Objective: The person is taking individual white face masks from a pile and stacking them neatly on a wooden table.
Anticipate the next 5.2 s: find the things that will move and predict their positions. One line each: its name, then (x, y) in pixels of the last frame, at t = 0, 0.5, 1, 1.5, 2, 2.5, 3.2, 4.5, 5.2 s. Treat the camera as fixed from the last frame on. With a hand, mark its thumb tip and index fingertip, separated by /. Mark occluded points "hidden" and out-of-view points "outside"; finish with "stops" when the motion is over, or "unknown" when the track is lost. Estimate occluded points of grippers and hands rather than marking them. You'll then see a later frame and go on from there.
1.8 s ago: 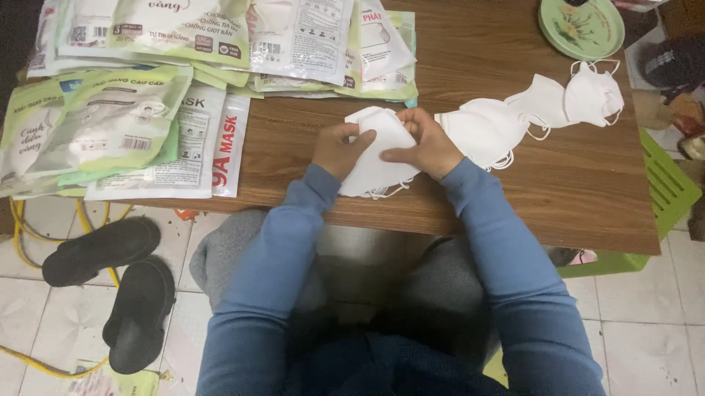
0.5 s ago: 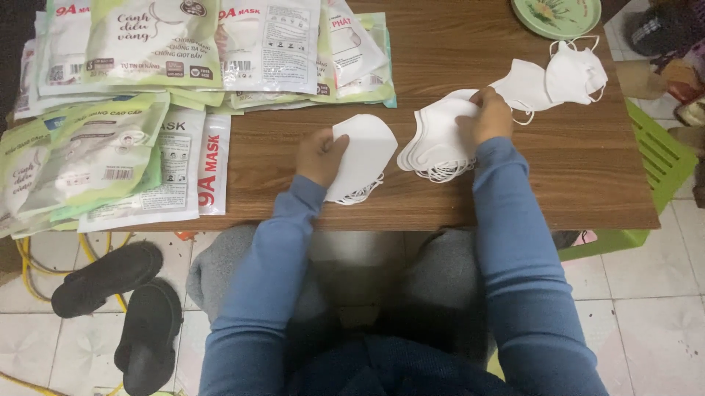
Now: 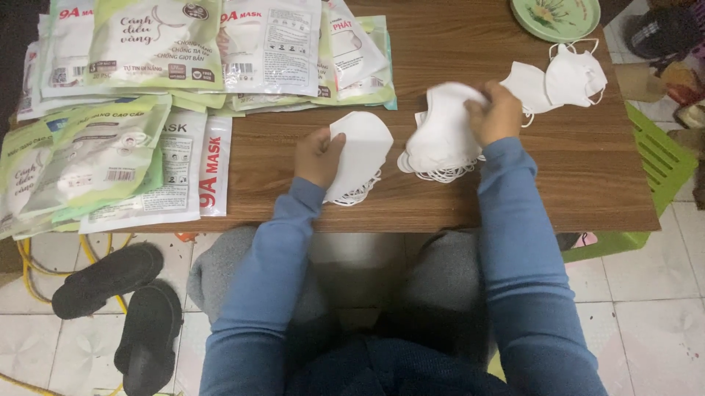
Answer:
stack of white face masks: (356, 158) (358, 170) (351, 151) (300, 109) (330, 128) (353, 153) (358, 158) (364, 161) (357, 160)
white folded face mask: (445, 124) (375, 146) (354, 140) hidden hidden hidden hidden hidden hidden
small bunch of white face masks: hidden hidden hidden (339, 169) (415, 142) (449, 140) (450, 140) (450, 140) hidden
white folded face mask: hidden hidden hidden hidden hidden hidden hidden (452, 136) (433, 136)
left hand: (339, 130)/(341, 131) (341, 128)/(340, 125) (333, 123)/(330, 122) (264, 96)/(257, 80) (306, 116)/(304, 98) (343, 144)/(346, 130) (345, 133)/(346, 137) (349, 135)/(342, 138) (347, 134)/(337, 137)
right hand: (471, 104)/(479, 90) (399, 123)/(403, 110) (390, 114)/(392, 108) (344, 166)/(361, 133) (434, 138)/(440, 118) (472, 133)/(479, 114) (382, 138)/(383, 123) (469, 127)/(473, 95) (452, 112)/(452, 104)

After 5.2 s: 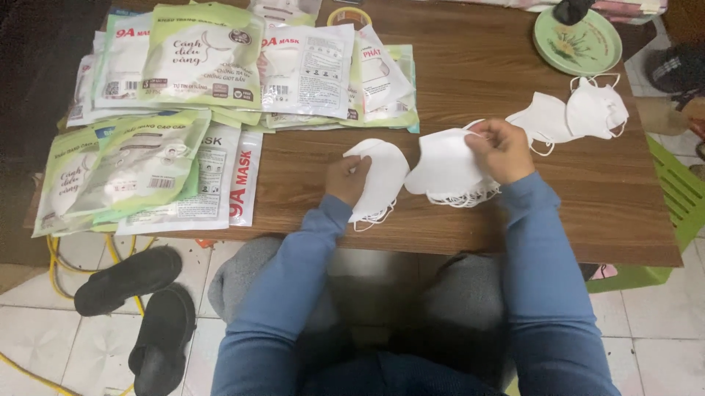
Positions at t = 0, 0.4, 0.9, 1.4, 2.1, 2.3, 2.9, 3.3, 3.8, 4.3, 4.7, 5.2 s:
white folded face mask: (449, 162) (422, 188) (391, 183) (384, 182) (375, 172) (374, 169) hidden hidden hidden hidden hidden hidden
white face mask with round mark: hidden hidden hidden (453, 164) (448, 155) (446, 165) (395, 185) (392, 186) (392, 190) (382, 186) (384, 187) (380, 192)
left hand: (367, 156)/(355, 158) (366, 155)/(358, 157) (375, 161)/(376, 165) (374, 161)/(361, 163) (358, 156)/(350, 155) (352, 152)/(347, 152) (364, 159)/(366, 162) (369, 158)/(365, 163) (379, 162)/(374, 170) (364, 158)/(364, 160) (368, 166)/(375, 145) (367, 177)/(376, 171)
right hand: (469, 140)/(470, 132) (437, 149)/(436, 145) (416, 156)/(414, 154) (456, 164)/(478, 143) (471, 135)/(475, 128) (464, 146)/(466, 140) (420, 159)/(421, 155) (419, 159)/(414, 162) (418, 157)/(412, 160) (459, 161)/(482, 136) (462, 166)/(473, 152) (465, 164)/(472, 154)

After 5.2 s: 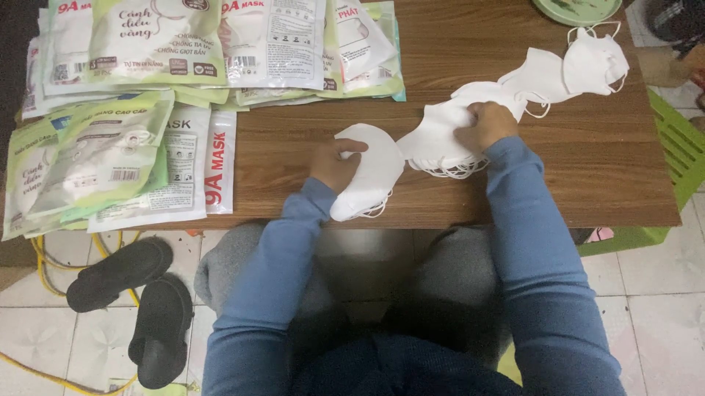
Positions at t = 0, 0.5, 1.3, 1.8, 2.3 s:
white folded face mask: (441, 134) (389, 162) (373, 172) (372, 163) (372, 153)
white folded face mask: hidden hidden (456, 133) (459, 124) (458, 97)
left hand: (356, 154)/(365, 147) (351, 122)/(356, 136) (357, 143)/(350, 142) (352, 135)/(343, 135) (348, 130)/(350, 127)
right hand: (461, 134)/(468, 122) (410, 148)/(406, 141) (454, 132)/(483, 103) (453, 130)/(491, 88) (489, 77)/(493, 69)

